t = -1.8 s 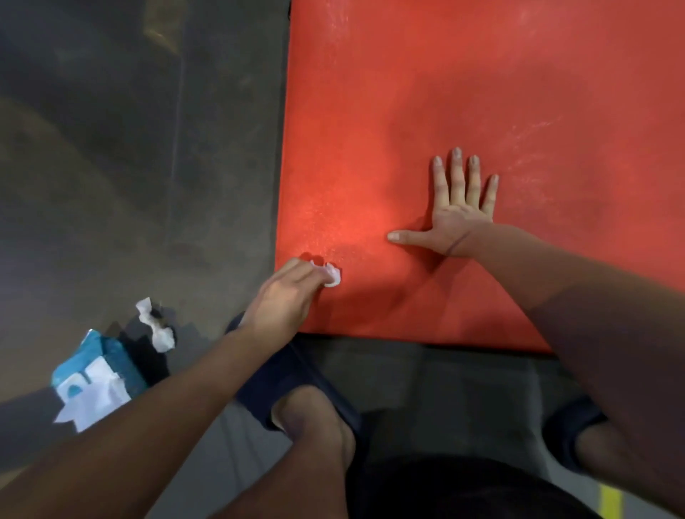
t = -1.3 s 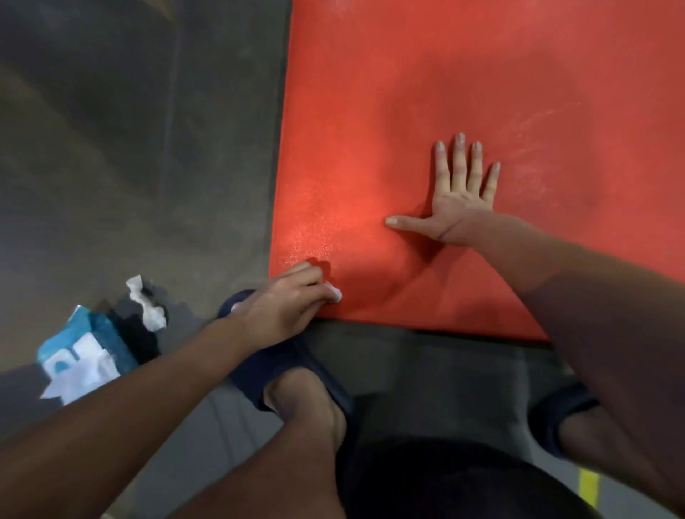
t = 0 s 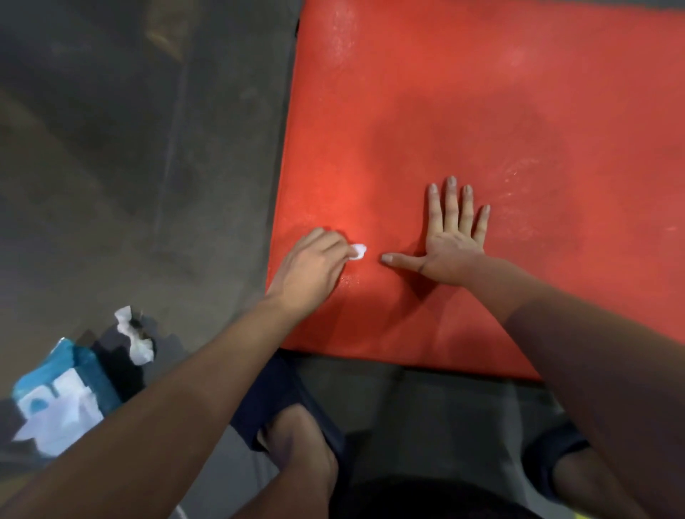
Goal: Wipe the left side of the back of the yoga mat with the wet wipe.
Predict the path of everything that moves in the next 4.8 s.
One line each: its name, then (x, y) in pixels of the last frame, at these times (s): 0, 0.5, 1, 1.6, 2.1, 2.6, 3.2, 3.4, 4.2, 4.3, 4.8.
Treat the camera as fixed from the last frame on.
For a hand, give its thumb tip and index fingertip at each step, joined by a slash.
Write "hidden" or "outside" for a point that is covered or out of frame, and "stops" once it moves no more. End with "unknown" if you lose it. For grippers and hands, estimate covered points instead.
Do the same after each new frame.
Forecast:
crumpled white wet wipe: (356, 251) (352, 218) (348, 190) (363, 99) (372, 101) (368, 61) outside outside (399, 7) (393, 27) (385, 70)
left hand: (349, 254)/(354, 253) (354, 222)/(358, 223) (341, 202)/(347, 200) (356, 100)/(355, 104) (364, 107)/(367, 108) (358, 79)/(368, 72) outside (368, 6)/outside (385, 22)/(390, 18) (377, 49)/(386, 36) (375, 74)/(388, 70)
right hand: (378, 259)/(433, 185) (380, 257)/(434, 184) (387, 233)/(432, 181) (439, 122)/(467, 85) stops

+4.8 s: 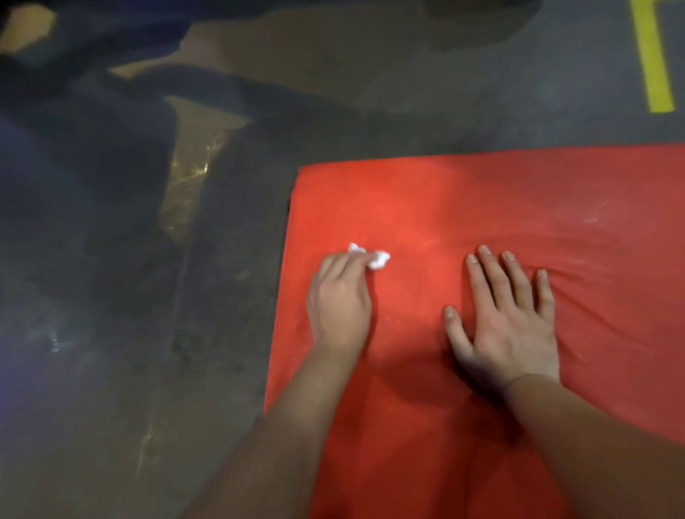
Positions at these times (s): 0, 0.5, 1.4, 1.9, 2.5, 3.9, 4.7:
crumpled white wet wipe: (376, 259) (375, 269) (359, 343) (360, 341) (344, 378) outside outside
left hand: (364, 267)/(379, 257) (355, 276)/(369, 264) (342, 359)/(357, 343) (342, 358)/(354, 346) (308, 412)/(338, 389) outside outside
right hand: (454, 309)/(481, 259) (454, 308)/(481, 258) (447, 307)/(479, 257) outside/(489, 409) outside/(493, 411) outside/(477, 411) outside/(477, 414)

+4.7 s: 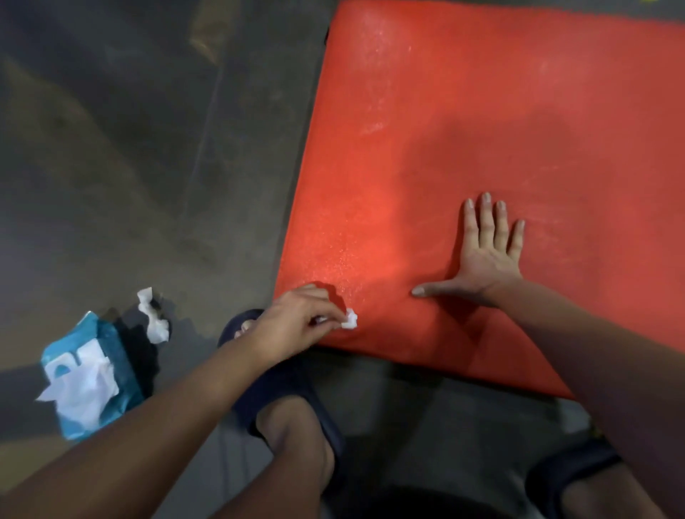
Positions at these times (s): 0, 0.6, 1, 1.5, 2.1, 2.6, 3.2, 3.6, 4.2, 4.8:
crumpled white wet wipe: (349, 319) (371, 336) (372, 284) (380, 244) (389, 159) (398, 134) (408, 76) (408, 35) outside (429, 41)
left hand: (339, 326)/(346, 322) (370, 340)/(376, 334) (366, 286)/(371, 284) (376, 246)/(377, 247) (380, 158)/(381, 158) (389, 129)/(390, 134) (405, 65)/(402, 70) (402, 27)/(403, 34) outside (410, 54)/(415, 57)
right hand: (409, 293)/(469, 200) (409, 293)/(470, 200) (412, 292)/(471, 201) (469, 186)/(519, 147) (488, 178)/(521, 144) (510, 137)/(538, 110) stops

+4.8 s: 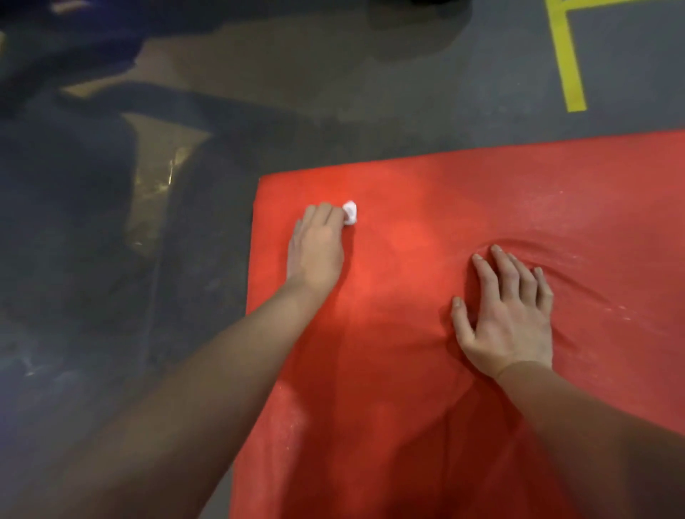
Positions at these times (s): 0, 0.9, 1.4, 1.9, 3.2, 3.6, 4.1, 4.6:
crumpled white wet wipe: (350, 213) (342, 272) (326, 392) (350, 347) (333, 462) outside outside (363, 459)
left hand: (334, 229)/(340, 229) (341, 273)/(333, 280) (318, 401)/(320, 403) (326, 365)/(334, 364) (318, 470)/(322, 466) outside outside (345, 464)/(348, 461)
right hand: (460, 299)/(486, 259) outside/(478, 384) outside/(476, 383) outside/(468, 383) outside/(460, 382) outside/(459, 384) outside/(460, 385) outside/(464, 382)

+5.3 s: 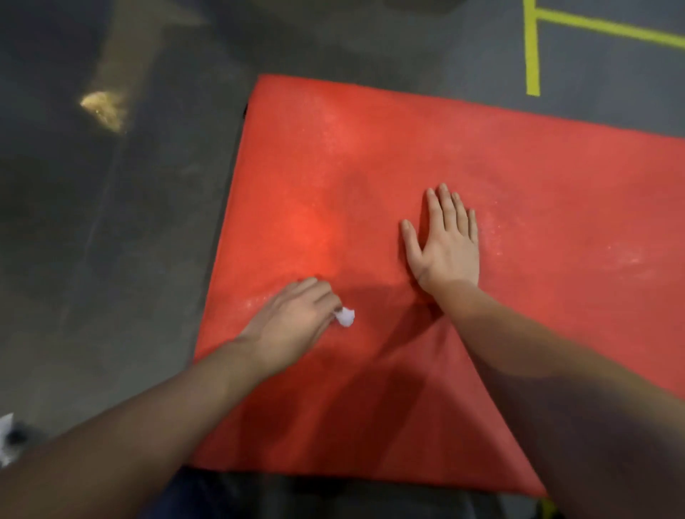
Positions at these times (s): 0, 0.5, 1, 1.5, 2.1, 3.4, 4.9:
crumpled white wet wipe: (345, 317) (355, 222) (357, 149) (362, 89) (368, 85) (364, 194) (343, 336)
left hand: (335, 320)/(333, 320) (342, 222)/(342, 223) (356, 141)/(342, 143) (358, 79)/(346, 79) (361, 86)/(356, 94) (364, 190)/(351, 199) (331, 334)/(331, 334)
right hand: (409, 224)/(435, 194) (415, 220)/(437, 189) (415, 221)/(438, 188) (415, 222)/(438, 189) (414, 224)/(438, 190) (415, 231)/(443, 187) (385, 372)/(441, 271)

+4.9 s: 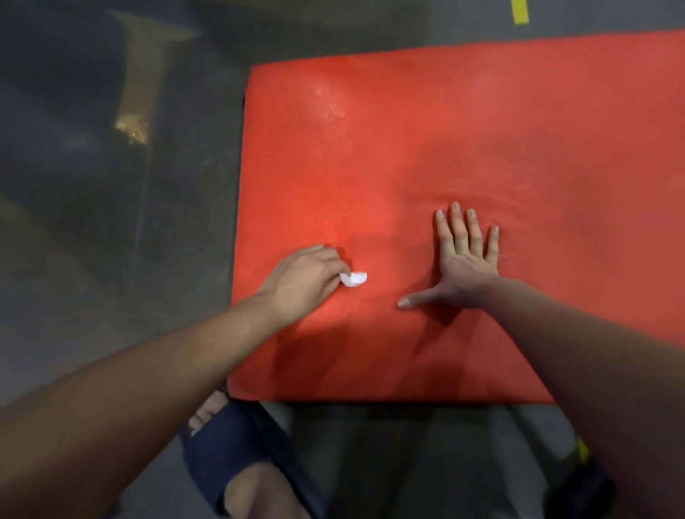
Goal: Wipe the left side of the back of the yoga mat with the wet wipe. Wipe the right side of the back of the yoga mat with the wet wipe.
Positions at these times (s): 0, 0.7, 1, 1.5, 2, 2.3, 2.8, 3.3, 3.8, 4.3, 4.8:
crumpled white wet wipe: (353, 279) (374, 357) (374, 372) (358, 375) (370, 386) (366, 376) (287, 335) (275, 275) (280, 233) (273, 205) (273, 167)
red yoga mat: (466, 223) (466, 223) (466, 223) (466, 223) (466, 223) (462, 221) (414, 220) (408, 220) stops
left hand: (341, 277)/(344, 280) (371, 360)/(366, 360) (373, 375)/(370, 365) (332, 303)/(301, 232) (280, 253)/(229, 247) (273, 238)/(240, 262) (186, 212)/(160, 243) (217, 230)/(179, 202) (237, 205)/(220, 177) stops
right hand: (395, 304)/(441, 210) (395, 304)/(441, 210) (398, 302)/(441, 215) (362, 382)/(359, 379) (371, 394)/(371, 378) (379, 376)/(372, 370) (296, 333)/(284, 336) (286, 272)/(276, 276) (292, 232)/(282, 233) (284, 207)/(279, 206) (285, 165)/(277, 167)

